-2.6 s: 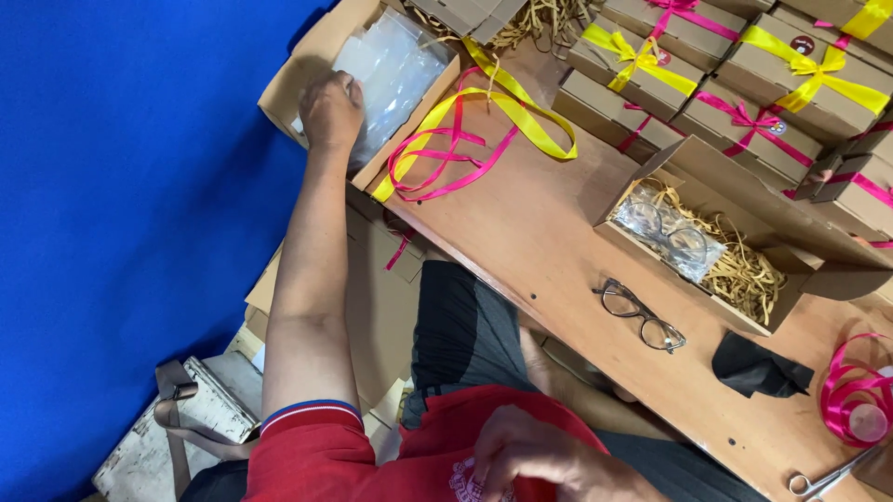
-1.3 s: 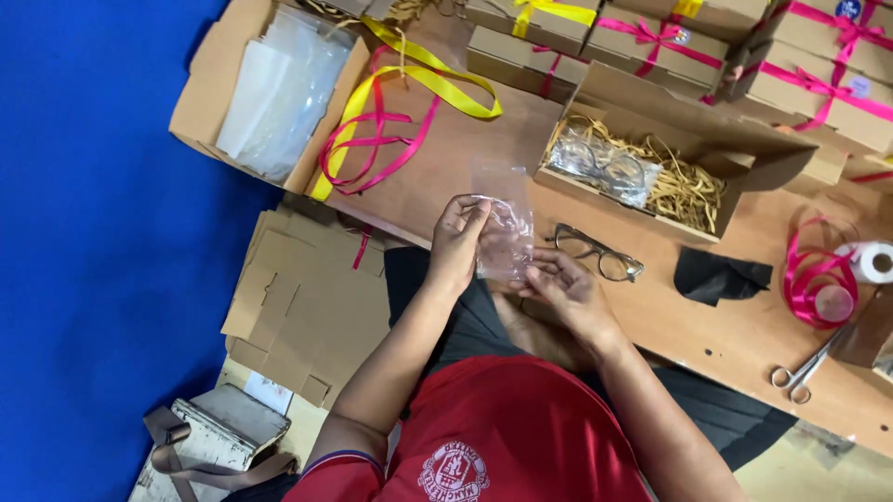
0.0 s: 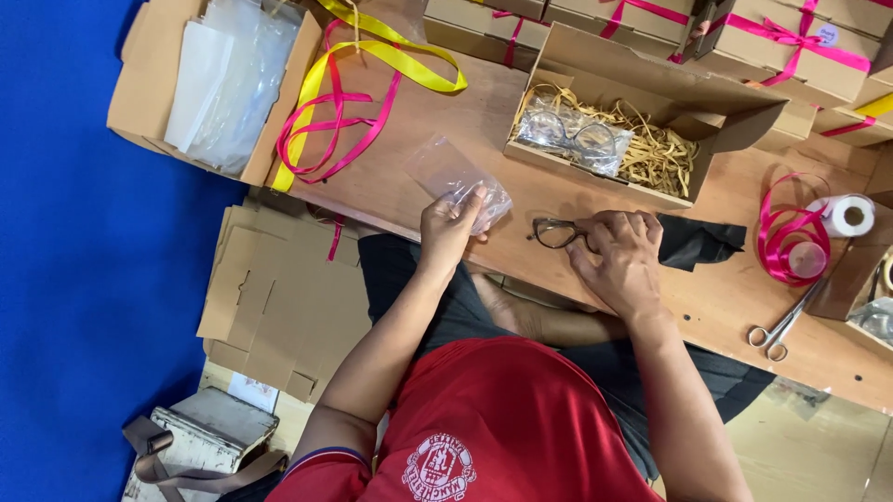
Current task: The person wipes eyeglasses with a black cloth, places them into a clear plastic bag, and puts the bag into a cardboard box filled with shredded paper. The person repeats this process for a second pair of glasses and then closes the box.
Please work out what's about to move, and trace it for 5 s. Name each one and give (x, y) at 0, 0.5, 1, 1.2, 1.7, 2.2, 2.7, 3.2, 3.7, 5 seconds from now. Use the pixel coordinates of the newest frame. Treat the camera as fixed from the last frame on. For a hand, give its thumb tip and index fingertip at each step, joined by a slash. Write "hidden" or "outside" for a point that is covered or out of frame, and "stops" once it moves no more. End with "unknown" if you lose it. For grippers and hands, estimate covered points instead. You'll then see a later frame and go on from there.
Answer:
clear plastic bag: (459, 184) (461, 180) (467, 184) (466, 184) (460, 182) (468, 186) (490, 189) (511, 209) (479, 179) (521, 202)
dark-framed eyeglasses: (572, 233) (558, 239) (536, 240) (535, 239) (530, 238) (526, 240) (526, 233) (534, 231) (518, 237) (523, 196)
left hand: (485, 189)/(482, 207) (491, 187)/(489, 201) (497, 187)/(493, 202) (499, 188)/(496, 204) (492, 185)/(490, 203) (506, 194)/(502, 210) (531, 233)/(518, 220) (538, 231)/(528, 216) (497, 196)/(501, 187) (544, 254)/(539, 230)
right hand: (569, 249)/(580, 221) (565, 249)/(565, 241) (534, 262)/(545, 240) (531, 259)/(547, 237) (528, 262)/(543, 239) (524, 261)/(539, 236) (531, 256)/(544, 233) (539, 253)/(552, 218) (568, 257)/(557, 232) (539, 252)/(560, 238)

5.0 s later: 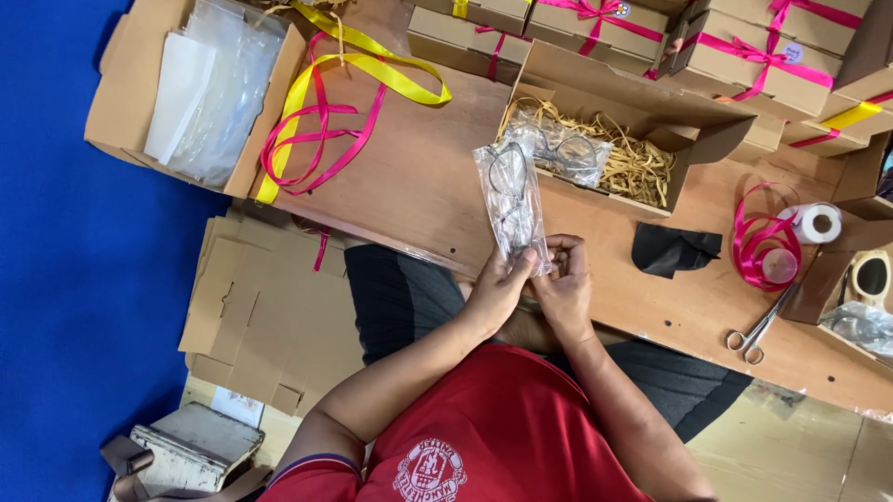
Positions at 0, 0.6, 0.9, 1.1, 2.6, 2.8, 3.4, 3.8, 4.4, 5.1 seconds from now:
clear plastic bag: (511, 206) (550, 268) (558, 239) (560, 233) (600, 166) (602, 159) (606, 162) (611, 163) (631, 175) (619, 142)
dark-framed eyeglasses: (512, 199) (556, 265) (571, 239) (571, 232) (611, 166) (615, 160) (614, 164) (618, 163) (638, 172) (624, 142)
left hand: (534, 257)/(528, 234) (522, 300)/(529, 287) (506, 239)/(507, 233) (516, 229)/(508, 216) (568, 153)/(557, 133) (574, 143)/(563, 123) (584, 155)/(575, 131) (586, 162)/(576, 121) (593, 229)/(573, 178) (554, 172)/(553, 159)
right hand: (529, 255)/(548, 241) (604, 241)/(608, 215) (626, 242)/(619, 241) (626, 240)/(622, 241) (653, 214)/(674, 198) (648, 216)/(662, 200) (645, 211)/(654, 200) (643, 211)/(652, 200) (621, 211)/(627, 198) (645, 178)/(644, 159)

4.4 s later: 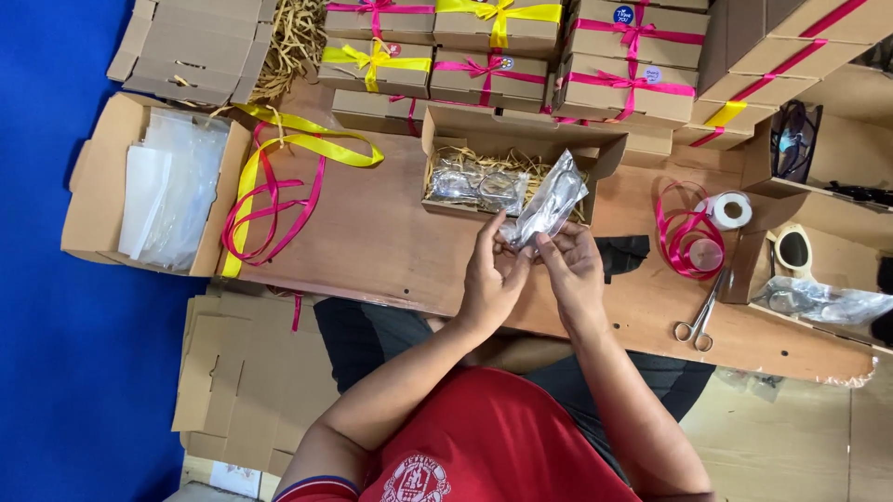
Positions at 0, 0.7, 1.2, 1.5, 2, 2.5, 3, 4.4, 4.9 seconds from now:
clear plastic bag: (550, 202) (537, 174) (511, 187) (512, 193) (518, 197) (531, 196) (531, 196) (531, 196) hidden
dark-framed eyeglasses: (551, 199) (537, 175) (515, 185) (518, 194) (523, 197) (534, 197) (534, 197) (534, 197) hidden
left hand: (529, 255)/(501, 213) (483, 211)/(481, 200) (475, 203)/(469, 188) (490, 212)/(483, 187) (495, 224)/(498, 197) (494, 218)/(494, 195) (422, 150)/(412, 132) (431, 143)/(433, 131) (430, 182)/(433, 155)
right hand: (549, 234)/(555, 221) (566, 202)/(563, 185) (549, 188)/(545, 179) (550, 191)/(546, 180) (539, 208)/(545, 193) (573, 206)/(573, 200) (631, 169)/(631, 147) (613, 176)/(612, 151) (596, 211)/(597, 187)

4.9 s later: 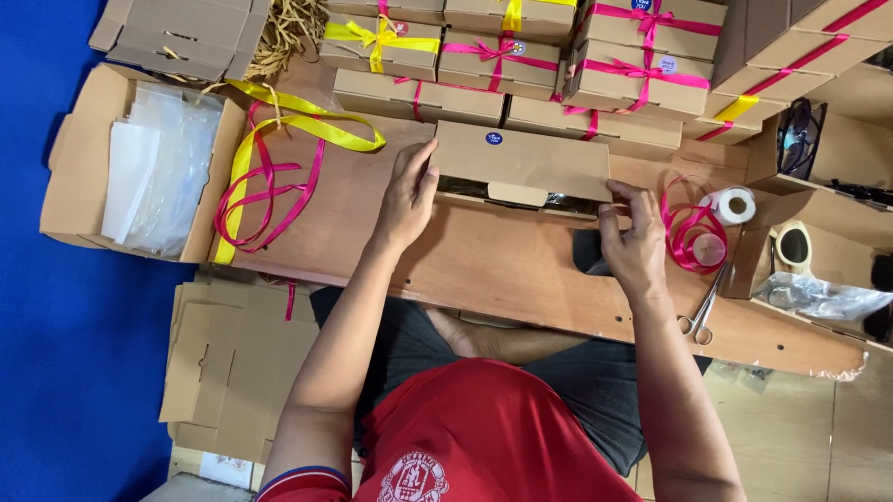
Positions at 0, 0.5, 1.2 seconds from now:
left hand: (436, 168)/(439, 140) (438, 183)/(444, 149) (491, 200)/(446, 152)
right hand: (608, 205)/(610, 180) (556, 209)/(578, 185) (532, 207)/(558, 188)

